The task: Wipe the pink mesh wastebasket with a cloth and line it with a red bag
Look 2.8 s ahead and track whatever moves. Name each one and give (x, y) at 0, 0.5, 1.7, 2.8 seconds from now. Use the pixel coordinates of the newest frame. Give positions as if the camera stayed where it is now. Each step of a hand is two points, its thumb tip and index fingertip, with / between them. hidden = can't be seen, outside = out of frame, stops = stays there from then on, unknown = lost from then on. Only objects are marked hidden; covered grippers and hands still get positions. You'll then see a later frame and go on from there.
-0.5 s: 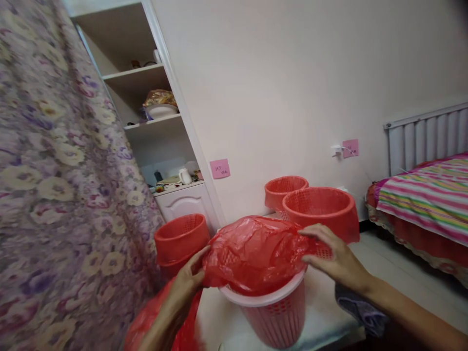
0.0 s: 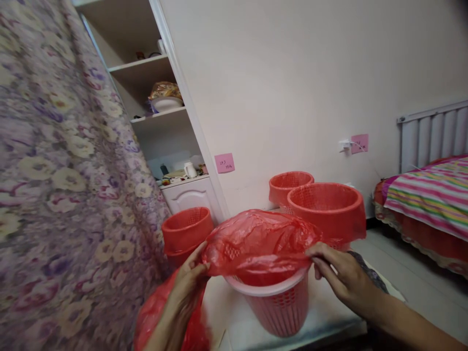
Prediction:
red plastic bag: (262, 249) (265, 263) (269, 259) (275, 245)
left hand: (215, 266)/(208, 240) (210, 267)/(210, 256) (233, 231)/(235, 230) (265, 222)/(259, 226)
right hand: (316, 263)/(306, 264) (326, 285)/(329, 285) (308, 232)/(310, 238) (315, 233)/(313, 225)

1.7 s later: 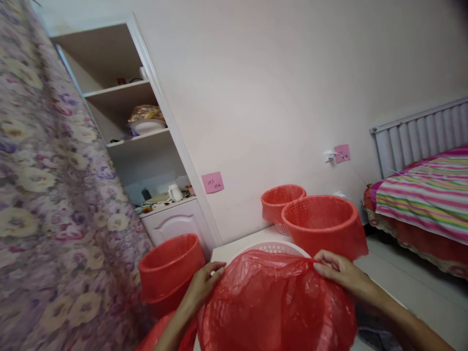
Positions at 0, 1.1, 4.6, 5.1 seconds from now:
red plastic bag: (272, 304) (276, 281) (274, 295) (275, 305)
pink mesh wastebasket: (269, 312) (269, 312) (267, 291) (271, 303)
left hand: (226, 269)/(228, 266) (262, 252)/(256, 257) unknown
right hand: (313, 263)/(316, 269) (320, 260)/(315, 249) (330, 299)/(316, 288) (340, 316)/(331, 305)

